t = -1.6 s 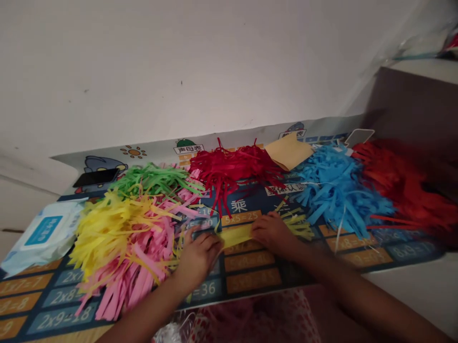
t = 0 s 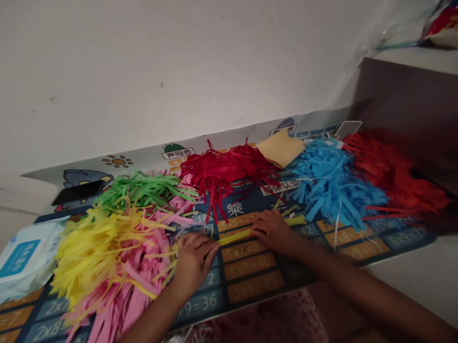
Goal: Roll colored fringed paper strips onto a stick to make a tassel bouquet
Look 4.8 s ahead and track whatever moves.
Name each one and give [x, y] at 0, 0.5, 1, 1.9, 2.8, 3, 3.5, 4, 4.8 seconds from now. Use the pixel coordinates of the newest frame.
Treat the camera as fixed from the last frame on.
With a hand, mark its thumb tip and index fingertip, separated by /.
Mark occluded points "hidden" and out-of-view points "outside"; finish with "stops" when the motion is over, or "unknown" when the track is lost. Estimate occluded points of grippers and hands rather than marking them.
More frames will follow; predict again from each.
yellow fringed paper strip: [235, 237] [235, 237] [236, 236] [237, 237] [250, 291] [248, 291] [227, 280] [237, 307] [245, 267]
left hand: [217, 246]/[219, 247] [216, 240]/[215, 246] [227, 241]/[231, 243] [216, 242]/[226, 239] [230, 274]/[241, 268] [237, 270]/[243, 270] [223, 255]/[230, 260] [242, 262]/[252, 259] [241, 268]/[244, 273]
right hand: [252, 230]/[254, 232] [252, 229]/[253, 231] [243, 232]/[245, 234] [247, 232]/[247, 233] [239, 272]/[243, 277] [243, 267]/[248, 269] [291, 217]/[283, 214] [266, 249]/[265, 249] [250, 265]/[254, 261]

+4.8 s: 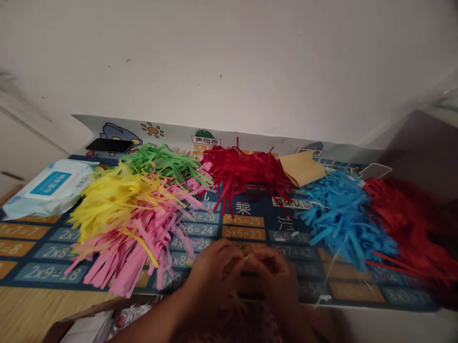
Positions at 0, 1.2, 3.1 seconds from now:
yellow fringed paper strip: [245, 259] [247, 263] [232, 275]
left hand: [243, 259]/[243, 264] [245, 263]/[247, 261] [244, 251]/[241, 246]
right hand: [251, 260]/[254, 258] [254, 262]/[253, 267] [345, 193]/[341, 196]

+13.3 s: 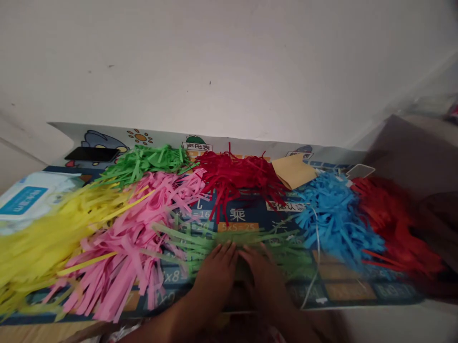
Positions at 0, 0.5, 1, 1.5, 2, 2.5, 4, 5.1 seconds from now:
green fringed paper strip: [240, 251] [238, 259] [235, 251] [233, 258] [233, 260] [232, 246] [230, 240] [235, 240]
left hand: [227, 269]/[236, 256] [237, 267]/[229, 239] [262, 299]/[260, 275] [173, 315]/[176, 314] [218, 274]/[226, 270] [218, 238]/[212, 244] [223, 245]/[221, 247] [217, 234]/[216, 234]
right hand: [254, 280]/[244, 259] [260, 272]/[243, 263] [268, 262]/[255, 252] [261, 272]/[246, 265] [250, 272]/[238, 270] [246, 237]/[247, 245] [238, 249]/[234, 238] [254, 239]/[258, 241]

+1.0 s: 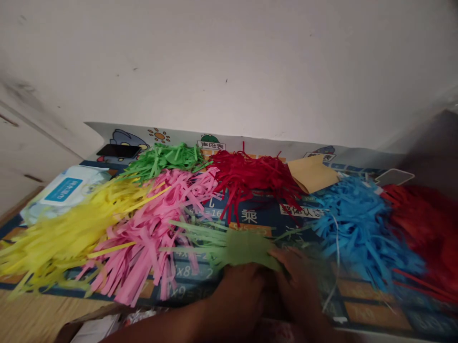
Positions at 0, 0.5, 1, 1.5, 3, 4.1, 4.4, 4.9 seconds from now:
green fringed paper strip: [247, 250] [244, 256] [244, 258] [243, 245] [242, 238] [246, 239] stops
left hand: [273, 302]/[272, 277] [186, 304]/[188, 304] [228, 271]/[237, 267] [230, 235]/[224, 240] [235, 242]/[233, 244] [229, 231]/[228, 231] [234, 241]/[235, 239] [230, 239]/[235, 242]
right hand: [281, 265]/[268, 253] [273, 274]/[257, 265] [262, 273]/[250, 269] [258, 237]/[259, 245] [250, 248]/[246, 237] [267, 239]/[270, 242] [262, 244]/[260, 245] [259, 244]/[256, 245]

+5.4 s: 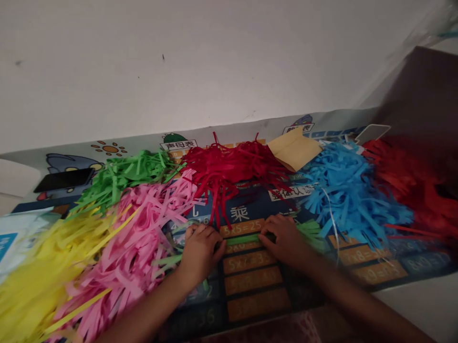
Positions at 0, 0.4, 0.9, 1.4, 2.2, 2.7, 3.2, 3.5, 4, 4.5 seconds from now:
green fringed paper strip: [242, 239] [241, 239] [240, 239] [246, 236] [247, 238] [240, 246] [242, 248] [243, 246] [242, 245] [265, 338]
left hand: [223, 240]/[220, 244] [222, 238]/[222, 241] [233, 245]/[233, 245] [226, 241]/[228, 244] [226, 244]/[226, 248] [225, 255]/[230, 254] [224, 249]/[225, 253] [233, 257]/[238, 254] [236, 251]/[239, 253] [240, 308]/[254, 295]
right hand: [261, 234]/[263, 237] [262, 232]/[264, 235] [249, 235]/[248, 239] [275, 239]/[261, 227] [273, 230]/[262, 229] [257, 248]/[250, 247] [259, 237]/[261, 242] [255, 240]/[251, 242] [251, 253]/[251, 257] [254, 305]/[254, 297]

